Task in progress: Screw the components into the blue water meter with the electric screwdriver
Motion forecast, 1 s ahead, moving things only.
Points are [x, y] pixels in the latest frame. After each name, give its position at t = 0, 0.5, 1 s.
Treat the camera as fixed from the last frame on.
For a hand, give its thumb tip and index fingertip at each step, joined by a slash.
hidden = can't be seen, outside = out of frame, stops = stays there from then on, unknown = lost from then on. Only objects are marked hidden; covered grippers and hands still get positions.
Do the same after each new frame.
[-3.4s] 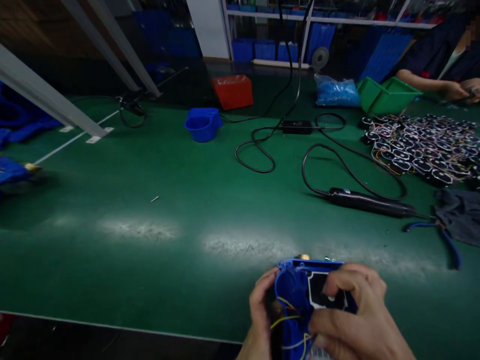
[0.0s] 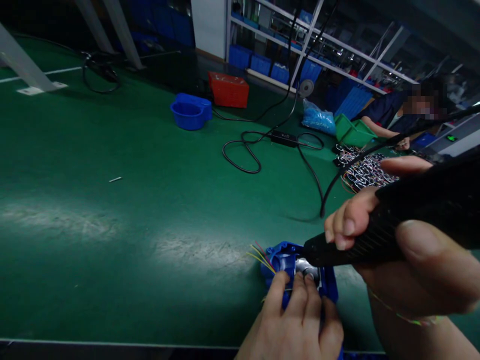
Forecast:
black electric screwdriver: [413, 212] [362, 226] [364, 237]
right hand: [407, 232]/[392, 176] [352, 239]/[336, 188] [390, 214]/[379, 202]

